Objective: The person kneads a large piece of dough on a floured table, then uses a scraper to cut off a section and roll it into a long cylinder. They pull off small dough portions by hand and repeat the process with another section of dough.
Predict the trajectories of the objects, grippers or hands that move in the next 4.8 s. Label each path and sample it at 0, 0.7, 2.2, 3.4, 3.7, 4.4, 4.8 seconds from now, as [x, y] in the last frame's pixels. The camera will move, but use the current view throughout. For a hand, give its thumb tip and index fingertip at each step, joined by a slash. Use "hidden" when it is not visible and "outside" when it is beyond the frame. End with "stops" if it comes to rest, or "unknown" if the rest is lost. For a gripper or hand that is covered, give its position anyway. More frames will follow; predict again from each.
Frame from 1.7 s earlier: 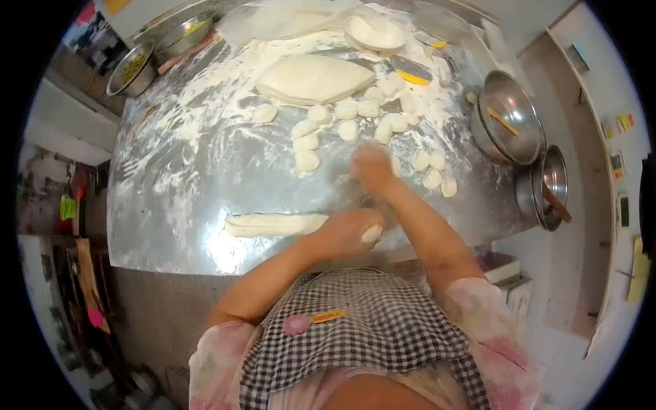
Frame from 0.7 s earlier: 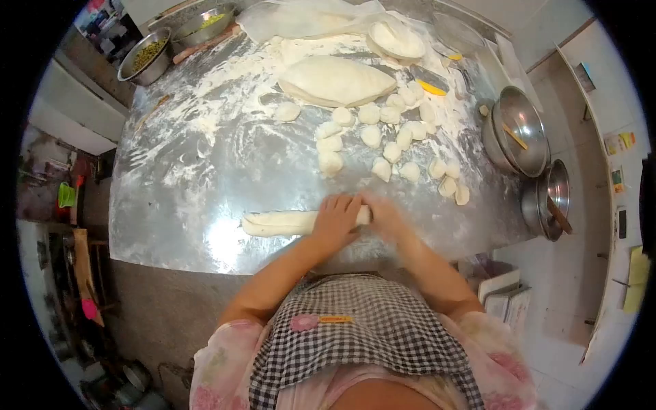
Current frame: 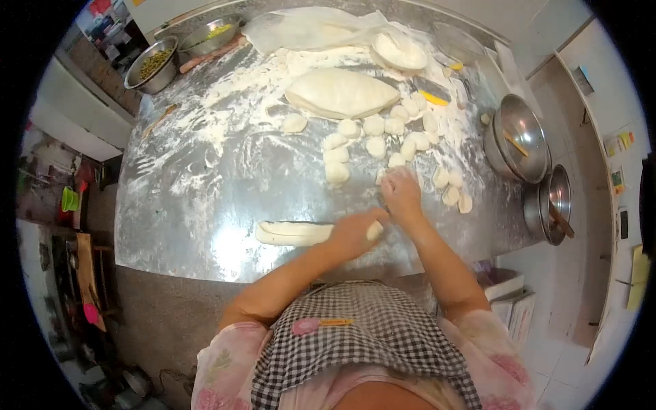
short dough log: [318, 234] [302, 243] [313, 228] [302, 233] [296, 245] [341, 233] [301, 242]
left hand: [380, 243]/[384, 216] [361, 249]/[364, 232] [297, 241]/[295, 223] [327, 237]/[325, 213] [319, 236]/[319, 222] [345, 241]/[342, 213] [318, 258]/[317, 242]
right hand: [381, 180]/[382, 177] [342, 186]/[346, 186] [336, 237]/[334, 217] [339, 202]/[331, 207] [299, 223]/[301, 218] [342, 218]/[337, 224] [297, 208]/[303, 211]

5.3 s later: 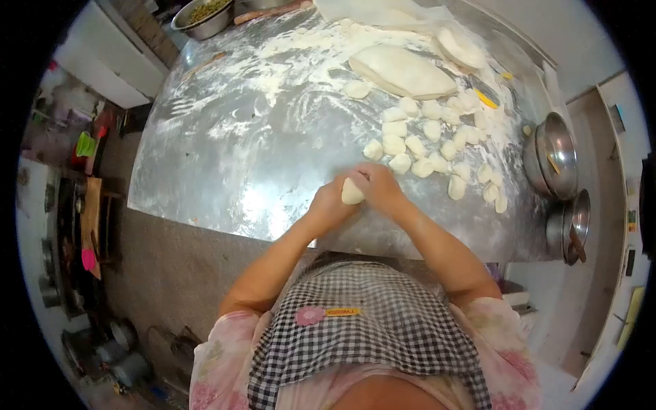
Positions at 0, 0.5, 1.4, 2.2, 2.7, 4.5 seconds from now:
short dough log: [352, 192] [445, 263] [423, 224] [455, 191] hidden hidden
left hand: [362, 204]/[357, 179] [431, 260]/[450, 234] [422, 250]/[428, 238] [465, 206]/[458, 179] [345, 135]/[328, 116] [343, 138]/[324, 122]
right hand: [350, 176]/[350, 178] [422, 167]/[418, 169] [412, 223]/[416, 218] [459, 171]/[455, 163] [504, 143]/[497, 147] [399, 170]/[409, 154]

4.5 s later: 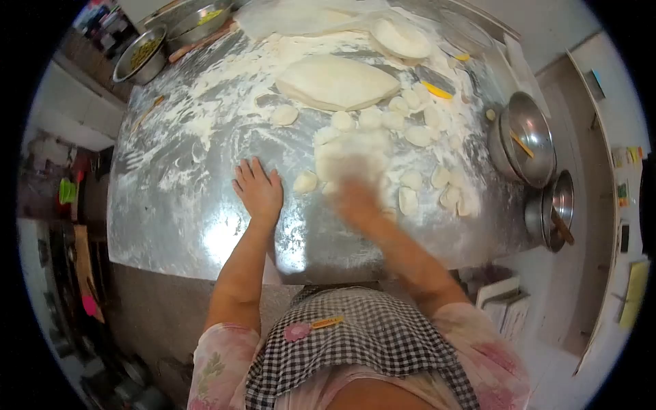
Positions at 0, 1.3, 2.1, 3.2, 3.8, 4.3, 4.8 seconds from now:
bunch of small dough portions: [374, 159] [355, 148] [335, 155] [338, 179] [348, 179] stops
left hand: [274, 173]/[255, 159] [358, 204]/[359, 179] [315, 172]/[303, 153] [273, 113]/[263, 106] [319, 70]/[314, 65] [340, 55]/[332, 38] [338, 60]/[330, 44]
right hand: [338, 194]/[349, 173] [403, 126]/[408, 107] [355, 167]/[351, 137] [365, 149]/[362, 137] [386, 93]/[383, 92] [324, 69]/[322, 50] [324, 73]/[322, 53]

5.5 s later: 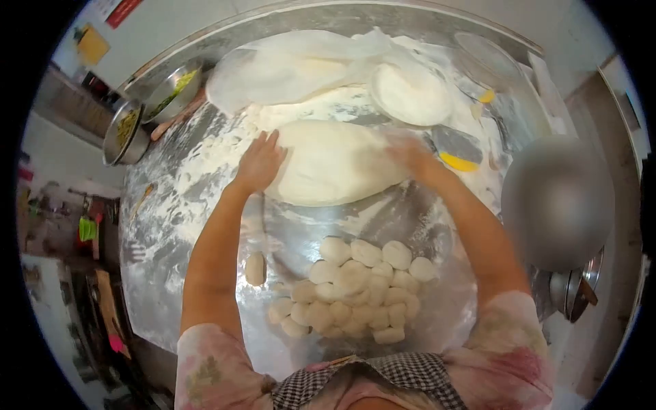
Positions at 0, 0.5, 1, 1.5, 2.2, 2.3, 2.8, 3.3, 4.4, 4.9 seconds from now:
large oval dough mass: [336, 162] [333, 159] [335, 169] [336, 170] [326, 142] stops
yellow-handled dough scraper: [457, 151] [464, 125] [257, 157] [256, 154] [297, 170] [302, 175] [295, 176] [349, 174] [379, 163] [462, 155]
long dough strip: hidden hidden hidden hidden [276, 216] [283, 210] [302, 210] [322, 222] [340, 234] [334, 230]
left hand: [278, 153]/[271, 132] [260, 167]/[253, 159] [257, 173]/[251, 168] [255, 171]/[250, 169] [274, 242]/[252, 213] [285, 232]/[264, 200] [302, 237]/[290, 212] [334, 245]/[311, 214] [340, 248]/[334, 221] [333, 246]/[323, 223]
right hand: [390, 151]/[387, 131] [465, 145]/[470, 133] [259, 162]/[260, 145] [254, 157]/[257, 146] [295, 178]/[293, 161] [303, 183]/[299, 166] [301, 179]/[297, 171] [357, 177]/[345, 168] [394, 165]/[383, 155] [411, 193]/[392, 178]

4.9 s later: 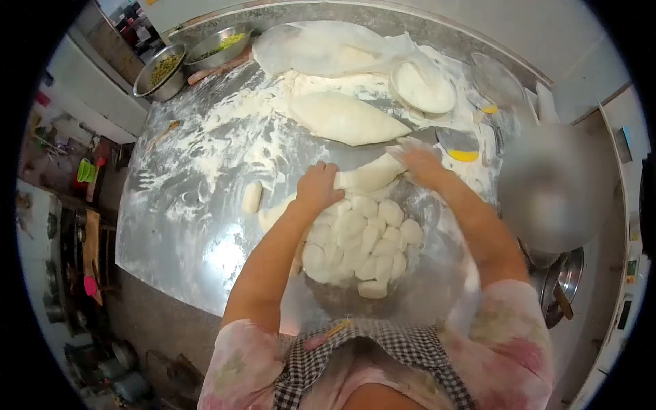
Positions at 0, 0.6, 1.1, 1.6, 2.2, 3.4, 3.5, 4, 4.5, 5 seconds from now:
long dough strip: [341, 181] [324, 293] [338, 307] [338, 307] [343, 306] [360, 293] [365, 289] [363, 296] [343, 273] [361, 256]
bunch of small dough portions: [361, 244] [361, 244] [347, 223] [347, 190] stops
left hand: [339, 192]/[334, 171] [285, 303]/[305, 272] [327, 275]/[329, 257] [281, 251]/[265, 209] [296, 307]/[304, 284] [357, 315]/[365, 290] [360, 306]/[362, 273] [335, 308]/[348, 291] [264, 266]/[263, 245] [332, 232]/[321, 201]
right hand: [411, 165]/[398, 149] [421, 302]/[414, 283] [355, 274]/[358, 259] [428, 233]/[451, 220] [386, 322]/[395, 296] [412, 305]/[422, 284] [383, 299]/[403, 273] [393, 307]/[401, 281] [386, 270]/[405, 245] [415, 241]/[435, 221]

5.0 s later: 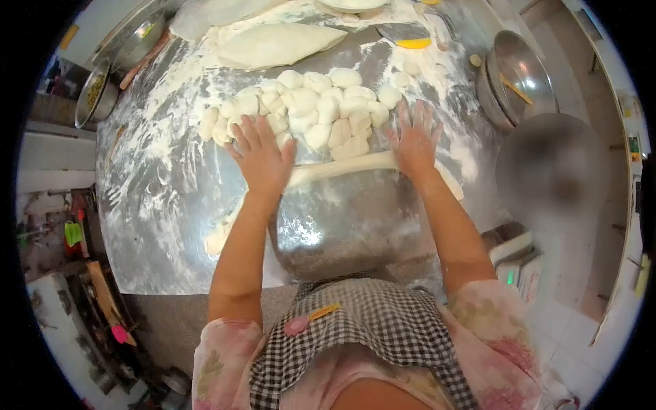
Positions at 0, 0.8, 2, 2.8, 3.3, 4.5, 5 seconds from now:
long dough strip: [333, 168] [341, 167] [274, 200] [314, 187] [347, 196] [345, 205] [319, 212]
left hand: [294, 154]/[270, 125] [258, 173]/[241, 152] [217, 191]/[196, 173] [238, 238]/[225, 211] [343, 196]/[330, 162] [436, 200]/[437, 187] [414, 203]/[422, 173]
right hand: [389, 136]/[404, 109] [423, 133]/[426, 108] [309, 178]/[315, 142] [412, 149]/[421, 124] [425, 178]/[430, 147] [433, 179]/[430, 173] [422, 173]/[414, 173]

